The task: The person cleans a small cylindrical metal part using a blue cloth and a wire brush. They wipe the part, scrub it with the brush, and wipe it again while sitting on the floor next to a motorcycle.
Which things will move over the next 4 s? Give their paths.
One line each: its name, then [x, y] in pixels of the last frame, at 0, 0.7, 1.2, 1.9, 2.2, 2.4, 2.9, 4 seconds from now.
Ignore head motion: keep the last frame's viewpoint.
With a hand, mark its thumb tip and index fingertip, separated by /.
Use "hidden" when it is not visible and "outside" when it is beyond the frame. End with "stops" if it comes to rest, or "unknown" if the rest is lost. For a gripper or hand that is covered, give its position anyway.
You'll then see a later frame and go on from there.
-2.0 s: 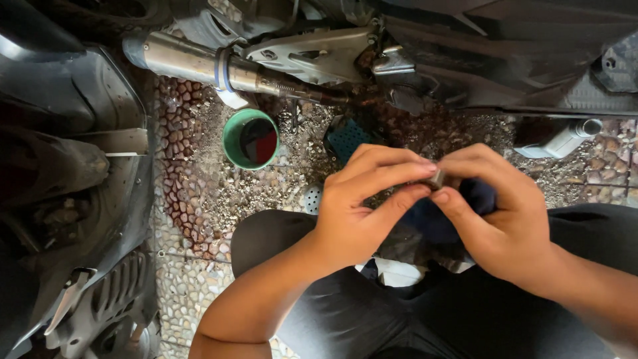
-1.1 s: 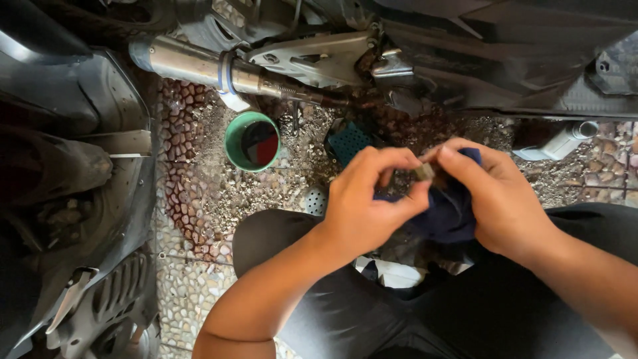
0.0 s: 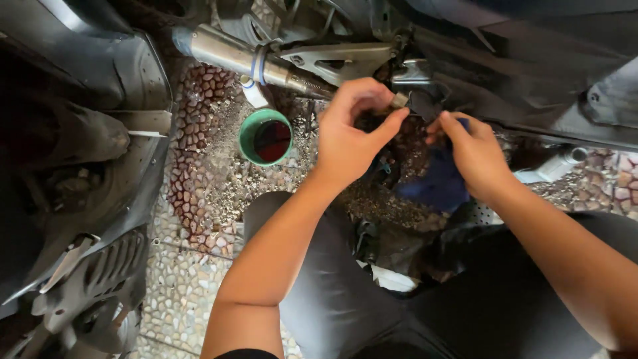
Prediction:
small cylindrical metal part: [400, 101] hidden hidden hidden [375, 77] [374, 80] [385, 42] [418, 76]
blue cloth: [440, 179] [454, 168] [443, 180] [420, 183] stops
left hand: [402, 113]/[382, 89] [363, 103]/[367, 93] [383, 112]/[391, 100] [379, 83]/[384, 65] [376, 84]/[383, 66] [376, 87]/[378, 67] [391, 60]/[383, 25] [394, 71]/[417, 61]
right hand: [444, 115]/[431, 130] [433, 125]/[443, 113] [431, 158]/[422, 147] [395, 168]/[417, 164] [409, 170]/[422, 173] [383, 184]/[396, 174] [404, 143]/[395, 133] [577, 151]/[566, 142]

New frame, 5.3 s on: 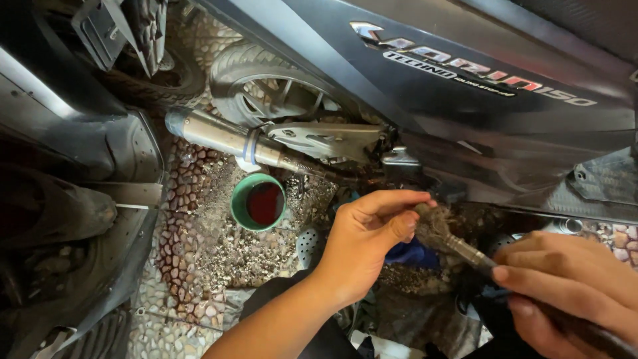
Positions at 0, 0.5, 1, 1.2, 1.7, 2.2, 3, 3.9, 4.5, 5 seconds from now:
dark-handled brush: [508, 279] [526, 288] [516, 283] [506, 283] [514, 286] [508, 279] [523, 279] [517, 280] [532, 276] [525, 275]
left hand: [414, 216]/[425, 198] [411, 214]/[423, 197] [408, 212]/[420, 195] [405, 211]/[418, 194] [404, 210]/[417, 193] [404, 210]/[418, 194] [403, 213]/[412, 189] [417, 232]/[416, 194] [409, 227]/[407, 205] [412, 228]/[412, 190]
right hand: [521, 287]/[510, 270] [519, 289]/[510, 272] [507, 291]/[499, 269] [501, 296]/[493, 274] [506, 300]/[500, 273] [507, 292]/[500, 265] [538, 290]/[522, 268] [537, 299]/[523, 272] [549, 289]/[540, 268] [547, 285]/[530, 279]

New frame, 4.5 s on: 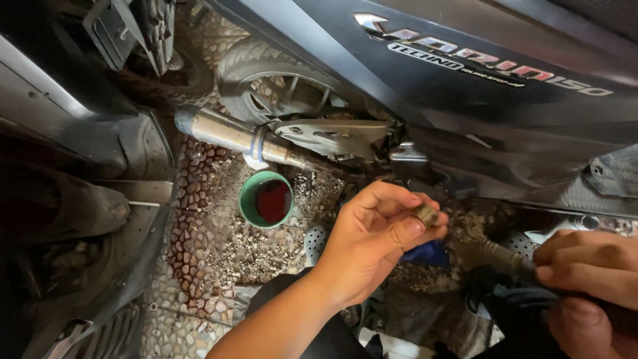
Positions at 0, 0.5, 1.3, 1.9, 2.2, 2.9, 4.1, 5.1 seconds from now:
small cylindrical metal part: [426, 215] [428, 216] [426, 212] [431, 212] [428, 212] [434, 210] [416, 180] [425, 182]
dark-handled brush: [543, 274] [536, 272] [538, 291] [533, 268] [539, 283] [541, 281] [529, 223] [527, 230]
left hand: [415, 224]/[413, 201] [417, 224]/[418, 186] [418, 221]/[418, 191] [424, 227]/[420, 194] [422, 223]/[415, 194] [423, 223]/[428, 199] [406, 183]/[411, 164] [414, 186]/[423, 171]
right hand: [561, 288]/[552, 266] [559, 282]/[541, 276] [548, 303]/[528, 284] [549, 277]/[545, 258] [546, 291]/[536, 265] [566, 283]/[549, 264] [498, 223]/[506, 205] [506, 221]/[515, 208]

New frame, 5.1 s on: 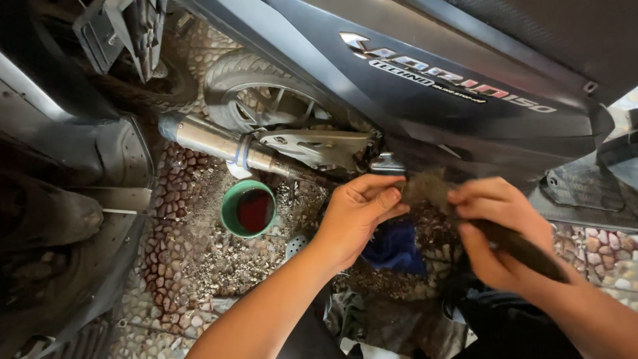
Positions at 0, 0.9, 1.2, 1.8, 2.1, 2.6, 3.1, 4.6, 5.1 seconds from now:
small cylindrical metal part: [402, 187] [401, 184] [400, 185] [401, 182] [404, 186] [412, 194] [413, 199] [401, 193] [404, 195]
dark-handled brush: [486, 225] [492, 216] [481, 215] [478, 216] [474, 214] [508, 215] [513, 210] [526, 200] [511, 212]
left hand: [392, 191]/[400, 178] [396, 190]/[404, 176] [394, 189]/[405, 174] [394, 186]/[404, 172] [395, 189]/[405, 175] [403, 200]/[413, 185] [406, 205]/[415, 188] [391, 197]/[404, 178] [393, 196]/[408, 185]
right hand: [470, 218]/[476, 205] [469, 212]/[475, 197] [454, 218]/[461, 203] [459, 212]/[459, 202] [451, 214]/[453, 205] [474, 216]/[473, 209] [482, 208]/[476, 202] [516, 200]/[511, 189] [489, 215]/[487, 202]

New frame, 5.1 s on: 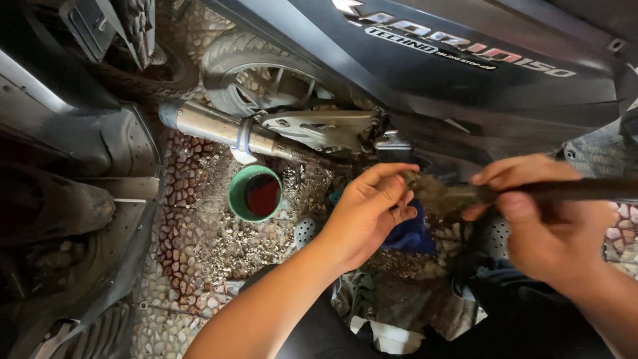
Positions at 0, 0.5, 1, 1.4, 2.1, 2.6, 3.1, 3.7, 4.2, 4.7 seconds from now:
small cylindrical metal part: [408, 178] [397, 175] [412, 190] [407, 182] [416, 197] [418, 200] [417, 199] [414, 196] [415, 191] [417, 201]
dark-handled brush: [523, 193] [531, 171] [531, 176] [525, 204] [522, 200] [523, 206] [521, 211] [520, 206] [526, 219] [521, 226]
left hand: [396, 180]/[412, 168] [380, 172]/[400, 164] [410, 202]/[414, 167] [397, 187]/[409, 167] [409, 204]/[424, 189] [410, 204]/[425, 189] [410, 205]/[423, 190] [406, 201]/[419, 185] [404, 198]/[415, 175] [410, 205]/[420, 185]
right hand: [499, 198]/[496, 184] [528, 162]/[517, 153] [530, 168]/[526, 158] [512, 197]/[510, 190] [489, 206]/[483, 198] [493, 213]/[489, 205] [486, 215]/[484, 205] [497, 214]/[493, 203] [530, 213]/[531, 197] [504, 220]/[502, 207]

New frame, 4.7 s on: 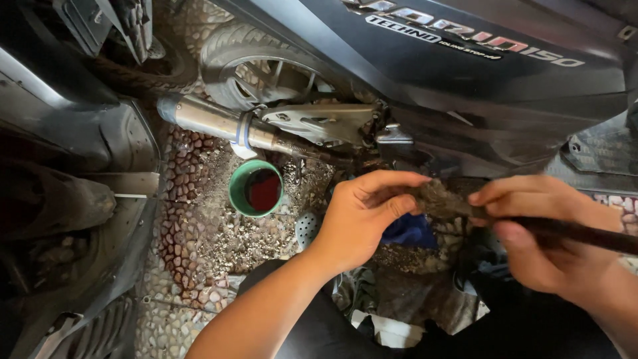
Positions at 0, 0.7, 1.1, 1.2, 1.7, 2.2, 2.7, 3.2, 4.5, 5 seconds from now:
small cylindrical metal part: [419, 195] [408, 176] [407, 179] [402, 176] [398, 164] [403, 171] [408, 178] [410, 180] [420, 193] [404, 181]
dark-handled brush: [525, 222] [532, 208] [505, 218] [490, 192] [514, 185] [509, 206] [500, 208] [499, 223] [523, 226] [482, 230]
left hand: [412, 200]/[422, 180] [399, 184]/[407, 162] [401, 189]/[407, 168] [394, 183]/[401, 161] [386, 164]/[393, 157] [397, 178]/[399, 163] [400, 183]/[395, 158] [403, 186]/[396, 161] [415, 204]/[410, 174] [404, 197]/[394, 183]
right hand: [509, 216]/[506, 203] [508, 197]/[506, 187] [467, 207]/[476, 193] [463, 194]/[469, 180] [478, 179]/[478, 169] [471, 199]/[477, 188] [463, 208]/[465, 196] [464, 216]/[464, 202] [480, 217]/[492, 197] [454, 223]/[457, 206]

